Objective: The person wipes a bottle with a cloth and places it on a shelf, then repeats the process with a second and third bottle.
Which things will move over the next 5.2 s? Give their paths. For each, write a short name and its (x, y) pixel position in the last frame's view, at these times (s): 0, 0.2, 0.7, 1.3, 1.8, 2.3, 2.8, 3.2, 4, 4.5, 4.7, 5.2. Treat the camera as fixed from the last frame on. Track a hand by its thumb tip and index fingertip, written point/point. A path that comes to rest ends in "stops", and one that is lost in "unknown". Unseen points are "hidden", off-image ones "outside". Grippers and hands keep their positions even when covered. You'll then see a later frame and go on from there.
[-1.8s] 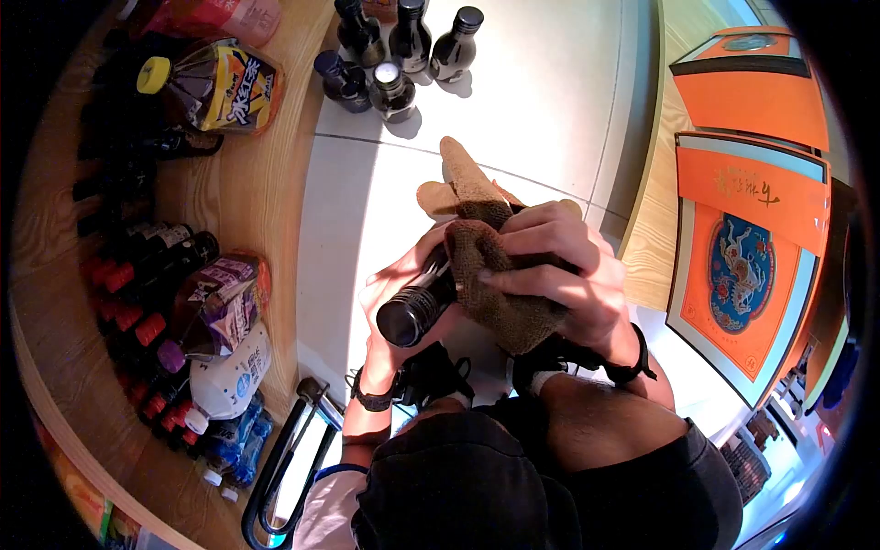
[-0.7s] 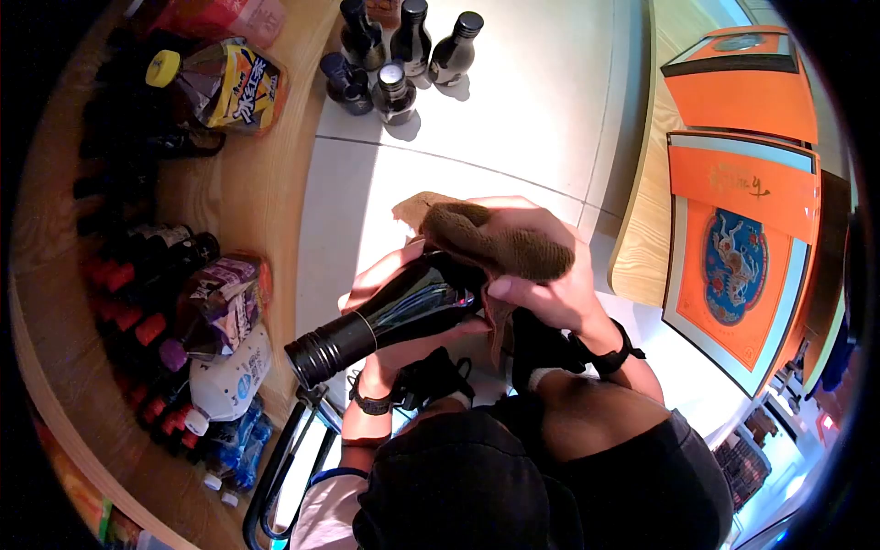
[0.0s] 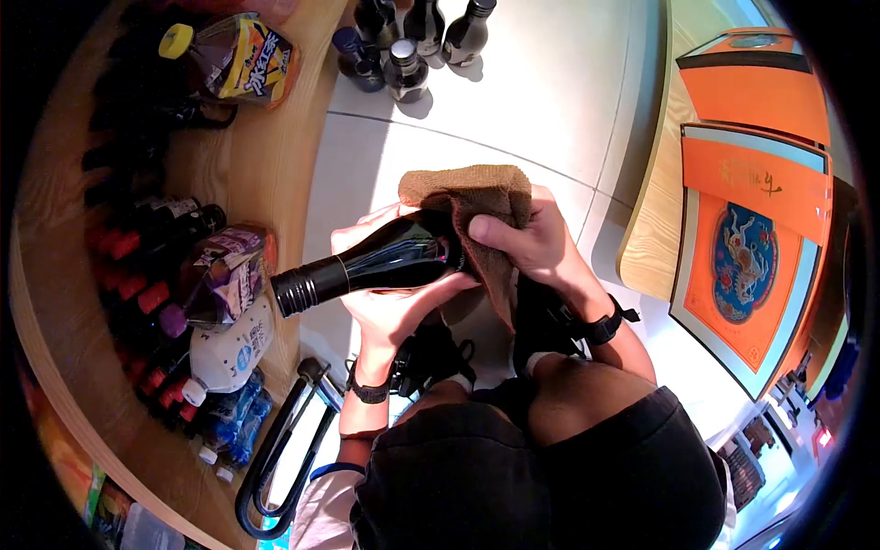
small dark wine bottle: (399, 256) (403, 250) (436, 281) (436, 239) (445, 241) (447, 258) (430, 250) (383, 257) (375, 272) (430, 255) (439, 264) hidden
brown cloth: (481, 213) (487, 206) (508, 214) (522, 194) (519, 199) (519, 205) (518, 179) (478, 189) (450, 241) (503, 232) (520, 242) (518, 273)
left hand: (479, 294)/(401, 206) (481, 275)/(389, 194) (499, 293)/(461, 212) (508, 259)/(429, 180) (517, 258)/(449, 178) (513, 263)/(465, 191) (497, 260)/(437, 185) (468, 271)/(387, 187) (462, 297)/(356, 187) (517, 271)/(432, 168) (517, 271)/(456, 173) unknown
right hand: (465, 223)/(451, 195) (473, 209)/(453, 191) (497, 193)/(469, 192) (521, 199)/(487, 175) (512, 179)/(493, 184) (505, 174)/(498, 184) (495, 174)/(513, 154) (474, 181)/(468, 164) (470, 254)/(458, 202) (512, 244)/(504, 202) (520, 247)/(513, 207) (516, 259)/(514, 236)

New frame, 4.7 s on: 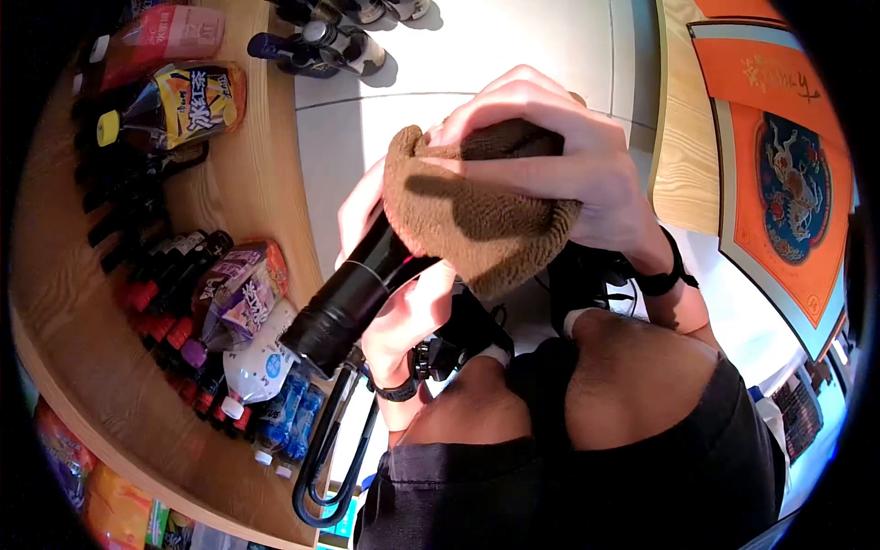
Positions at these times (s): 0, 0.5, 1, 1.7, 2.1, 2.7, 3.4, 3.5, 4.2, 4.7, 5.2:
small dark wine bottle: (378, 264) hidden hidden hidden (374, 285) (383, 287) (394, 320) (392, 330) (402, 312) (412, 294) (407, 274)
brown cloth: (478, 213) (468, 261) (452, 318) (459, 262) (470, 229) (481, 230) (477, 277) (474, 287) (467, 256) (478, 230) (492, 208)
right hand: (485, 217)/(453, 173) (470, 238)/(446, 216) (420, 271)/(407, 253) (487, 254)/(458, 216) (493, 231)/(444, 194) (500, 230)/(467, 195) (474, 260)/(455, 234) (465, 277)/(445, 243) (479, 252)/(470, 216) (484, 225)/(474, 195) (498, 210)/(490, 175)

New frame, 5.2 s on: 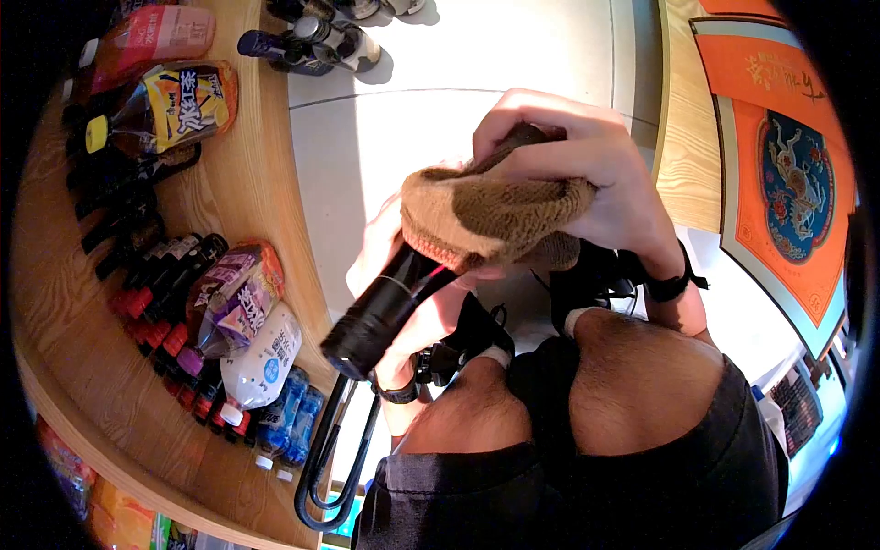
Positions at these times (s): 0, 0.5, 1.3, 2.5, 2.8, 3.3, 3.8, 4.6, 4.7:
small dark wine bottle: (407, 279) (408, 268) hidden (406, 326) (409, 314) (403, 273) (388, 255) (387, 243) (390, 240)
brown cloth: (495, 210) (503, 208) (491, 256) (477, 264) (481, 250) (495, 216) (489, 187) (475, 152) (476, 149)
right hand: (501, 212)/(493, 175) (504, 210)/(487, 171) (493, 256)/(477, 213) (487, 254)/(479, 226) (486, 241)/(485, 210) (494, 213)/(487, 179) (499, 192)/(503, 159) (461, 174)/(444, 151) (460, 163)/(437, 149)

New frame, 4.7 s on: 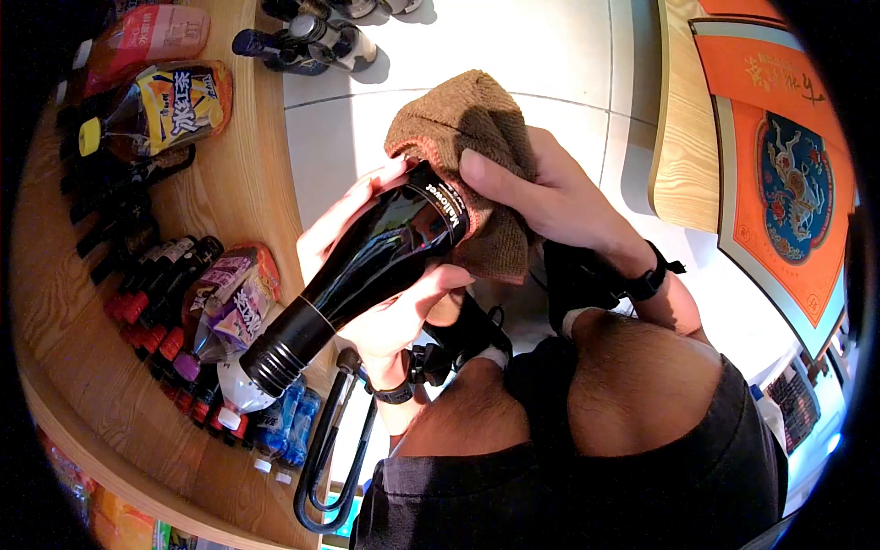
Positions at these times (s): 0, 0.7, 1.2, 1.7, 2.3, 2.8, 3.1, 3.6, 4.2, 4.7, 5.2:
small dark wine bottle: (388, 245) (412, 232) (419, 238) (391, 238) (384, 239) (376, 245) (379, 245) (384, 244) (386, 260) (382, 256) (361, 260)
brown cloth: (474, 151) (492, 173) (495, 180) (482, 180) (472, 181) (450, 192) (453, 192) (449, 194) (444, 217) (437, 211) (448, 227)
left hand: (483, 278)/(355, 179) (493, 249)/(383, 150) (502, 251)/(406, 174) (479, 241)/(369, 177) (469, 243)/(358, 181) (468, 245)/(358, 187) (467, 244)/(364, 182) (477, 242)/(385, 178) (456, 261)/(446, 220) (466, 245)/(438, 210) (453, 255)/(411, 212)
right hand: (459, 165)/(435, 150) (469, 133)/(448, 159) (468, 139)/(459, 160) (495, 126)/(459, 149) (475, 204)/(456, 147) (484, 215)/(455, 156) (491, 209)/(456, 158) (498, 205)/(454, 160) (470, 239)/(442, 194) (470, 219)/(429, 177) (503, 209)/(457, 191)

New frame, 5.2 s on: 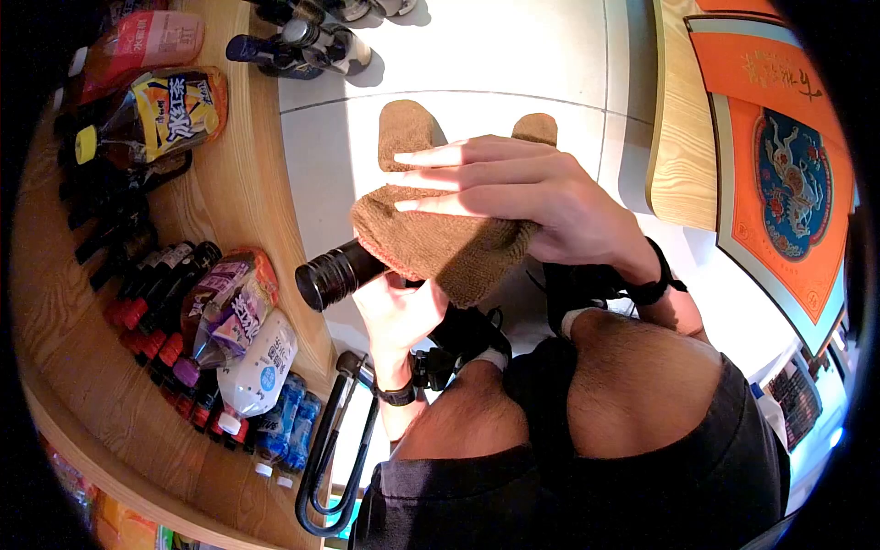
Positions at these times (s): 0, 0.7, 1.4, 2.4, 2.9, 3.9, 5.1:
small dark wine bottle: (357, 264) (347, 249) (350, 237) (407, 259) (420, 275) (366, 245) (399, 260)
brown cloth: (443, 231) (448, 237) (453, 241) (469, 218) (475, 231) (457, 225) (465, 205)
left hand: (449, 258)/(406, 216) (448, 261)/(383, 196) (457, 253)/(401, 187) (481, 258)/(463, 209) (498, 277)/(487, 233) (456, 259)/(406, 204) (479, 266)/(416, 193)
right hand: (499, 212)/(452, 194) (496, 226)/(452, 202) (503, 226)/(452, 208) (484, 239)/(445, 184) (484, 259)/(456, 201) (483, 244)/(444, 185) (462, 219)/(436, 178)

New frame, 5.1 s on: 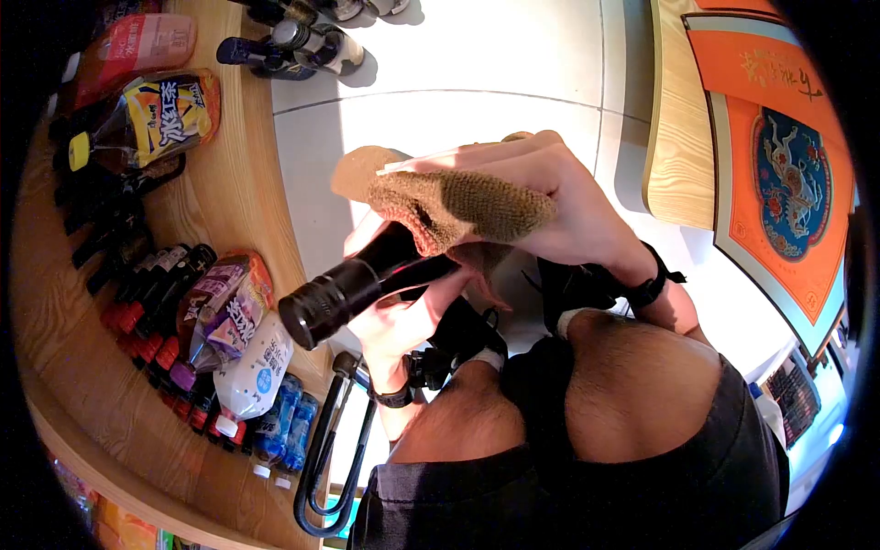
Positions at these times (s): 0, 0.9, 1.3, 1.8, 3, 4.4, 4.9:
small dark wine bottle: (390, 264) (385, 254) (378, 241) (396, 243) (378, 230) (342, 244) (351, 231)
brown cloth: (457, 209) (475, 154) (468, 167) (477, 178) (464, 167) (427, 208) (434, 217)
left hand: (472, 269)/(407, 196) (476, 274)/(360, 192) (468, 259)/(353, 181) (484, 269)/(367, 166) (461, 242)/(349, 186) (447, 240)/(347, 197) (438, 241)/(398, 217)
right hand: (454, 222)/(427, 181) (449, 160)/(438, 166) (442, 160)/(435, 176) (445, 150)/(442, 186) (446, 164)/(438, 165) (456, 260)/(408, 165) (453, 264)/(408, 179)

